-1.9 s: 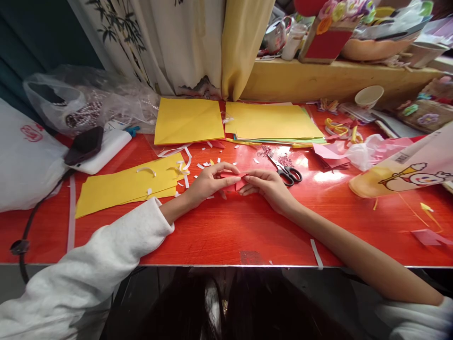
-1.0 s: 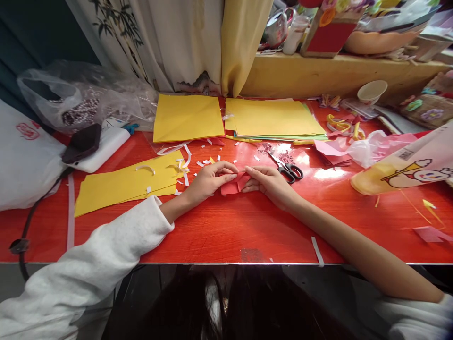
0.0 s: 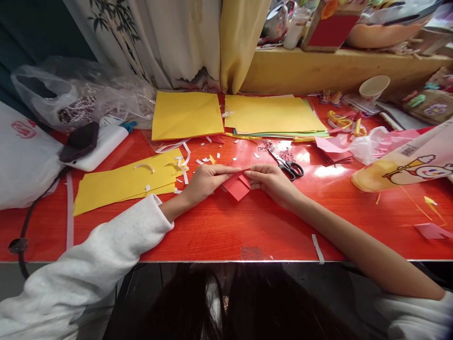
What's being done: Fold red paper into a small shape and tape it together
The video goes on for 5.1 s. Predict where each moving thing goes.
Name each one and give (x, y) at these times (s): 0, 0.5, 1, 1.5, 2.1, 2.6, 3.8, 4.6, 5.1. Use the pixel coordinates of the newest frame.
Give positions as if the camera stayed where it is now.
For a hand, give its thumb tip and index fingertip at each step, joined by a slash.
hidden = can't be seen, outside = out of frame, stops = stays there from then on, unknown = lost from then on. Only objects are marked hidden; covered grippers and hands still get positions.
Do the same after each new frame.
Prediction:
folded red paper: (238, 185) (231, 186) (231, 188) (230, 188) (230, 190) (229, 192) stops
left hand: (234, 175)/(240, 169) (235, 172)/(237, 171) (239, 175)/(240, 173) (239, 174)/(242, 176) (240, 178)/(241, 178) (237, 179)/(240, 181) (238, 179)/(236, 183) stops
right hand: (243, 173)/(241, 176) (242, 177)/(240, 181) (243, 178)/(239, 177) (243, 178)/(242, 180) (242, 177)/(240, 182) (237, 181)/(240, 185) (239, 180)/(243, 188) (240, 179)/(241, 183) (246, 175)/(244, 181)

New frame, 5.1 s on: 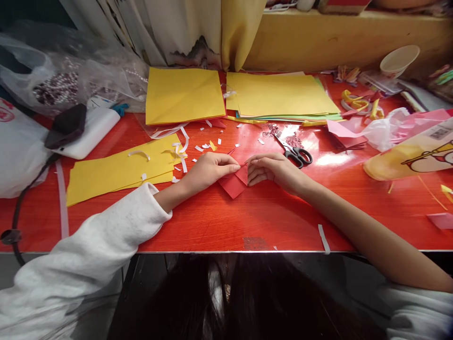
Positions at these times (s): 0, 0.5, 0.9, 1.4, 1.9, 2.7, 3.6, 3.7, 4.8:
folded red paper: (234, 182) (235, 183) (237, 184) (240, 182) (245, 174) (242, 172) (245, 169) (245, 170) (249, 167)
left hand: (240, 167)/(240, 172) (240, 167)/(240, 174) (245, 170)/(238, 175) (241, 172)/(237, 177) (236, 169)/(233, 175) (242, 168)/(234, 172) (242, 171)/(234, 180) (244, 172)/(235, 181) (238, 166)/(248, 151)
right hand: (249, 162)/(247, 168) (245, 166)/(243, 171) (242, 166)/(243, 172) (245, 162)/(246, 168) (249, 156)/(249, 163) (242, 167)/(254, 176) (244, 164)/(251, 173) (244, 164)/(254, 173) (248, 161)/(241, 162)

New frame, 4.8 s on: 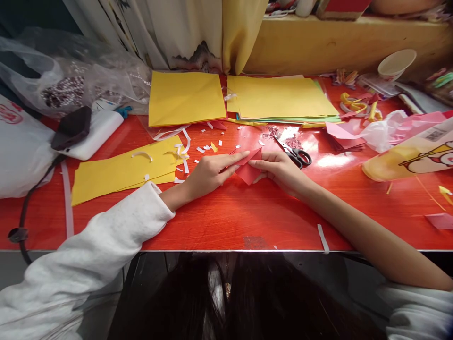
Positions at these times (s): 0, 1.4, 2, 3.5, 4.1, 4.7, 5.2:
folded red paper: (249, 168) (248, 172) (252, 171) (247, 183) (251, 177) (255, 174) (249, 180)
left hand: (239, 167)/(249, 153) (235, 170)/(246, 162) (241, 174)/(248, 165) (246, 176)/(236, 181) (248, 178)/(238, 182) (247, 181)/(237, 180) (247, 175)/(239, 182)
right hand: (249, 162)/(242, 163) (246, 165)/(240, 166) (249, 161)/(247, 169) (244, 166)/(244, 172) (250, 160)/(249, 162) (255, 155)/(253, 157) (247, 163)/(245, 166)

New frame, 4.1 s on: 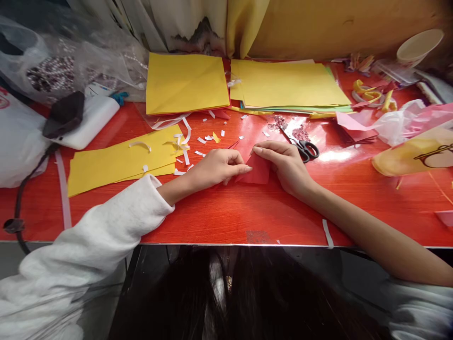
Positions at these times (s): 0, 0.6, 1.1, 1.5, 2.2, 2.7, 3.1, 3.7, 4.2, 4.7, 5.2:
folded red paper: (256, 169) (259, 166) (252, 172) (248, 170) (247, 160) (250, 152) (253, 151) (253, 162) (253, 169) (256, 168) (256, 173)
left hand: (252, 170)/(241, 174) (251, 173)/(240, 172) (251, 167)/(242, 174) (247, 160)/(238, 171) (245, 160)/(241, 162) (242, 151)/(234, 149) (243, 156)/(245, 147) (240, 156)/(250, 149) (242, 160)/(252, 157) (246, 162)/(251, 160) (241, 164)/(254, 161)
right hand: (255, 151)/(254, 153) (260, 146)/(258, 148) (252, 154)/(249, 158) (251, 153)/(246, 154) (252, 155)/(250, 145) (252, 155)/(250, 143) (254, 157)/(249, 143) (257, 152)/(253, 151) (246, 163)/(240, 161) (250, 160)/(243, 163) (246, 167)/(242, 171)

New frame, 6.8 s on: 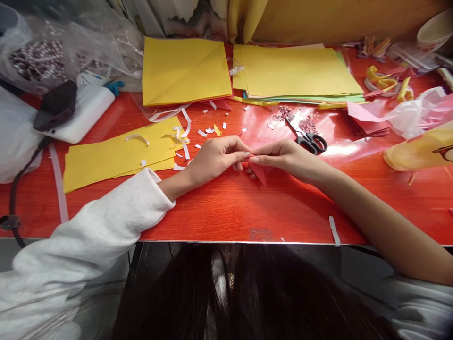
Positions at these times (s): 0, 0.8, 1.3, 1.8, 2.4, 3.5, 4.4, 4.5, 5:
folded red paper: (260, 168) (260, 168) (260, 170) (260, 170) (263, 170) (262, 170) (260, 173) (259, 174) (253, 176)
left hand: (252, 155)/(251, 158) (248, 155)/(244, 160) (248, 145)/(244, 160) (249, 147)/(242, 160) (246, 150)/(245, 154) (252, 154)/(252, 150) (253, 147)/(247, 155) (254, 153)/(244, 159) (250, 152)/(241, 162)
right hand: (252, 158)/(245, 169) (253, 153)/(246, 167) (249, 164)/(246, 169) (250, 164)/(247, 170) (253, 164)/(252, 168) (252, 161)/(250, 165) (248, 165)/(249, 172) (247, 166)/(246, 171) (242, 172)/(247, 176)

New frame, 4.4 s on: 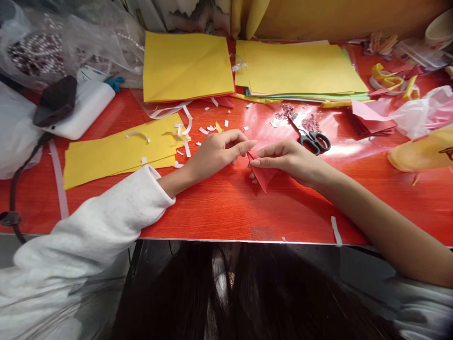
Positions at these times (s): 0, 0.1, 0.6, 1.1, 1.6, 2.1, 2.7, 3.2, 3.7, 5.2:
folded red paper: (263, 172) (261, 173) (255, 174) (250, 175) (248, 174) (250, 172) (249, 175) (246, 176) (249, 170) (250, 179)
left hand: (256, 145)/(249, 154) (256, 151)/(246, 158) (252, 150)/(243, 161) (253, 150)/(243, 157) (258, 157)/(244, 159) (254, 152)/(246, 158) (249, 157)/(249, 160) (249, 157)/(249, 159) (248, 159)/(249, 159) (260, 155)/(245, 162)
right hand: (250, 163)/(251, 171) (249, 164)/(248, 170) (245, 171)/(249, 175) (247, 174)/(259, 176) (248, 170)/(242, 166) (250, 157)/(252, 173) (247, 167)/(260, 176) (244, 168)/(248, 177) (250, 165)/(257, 176) (243, 178)/(253, 187)

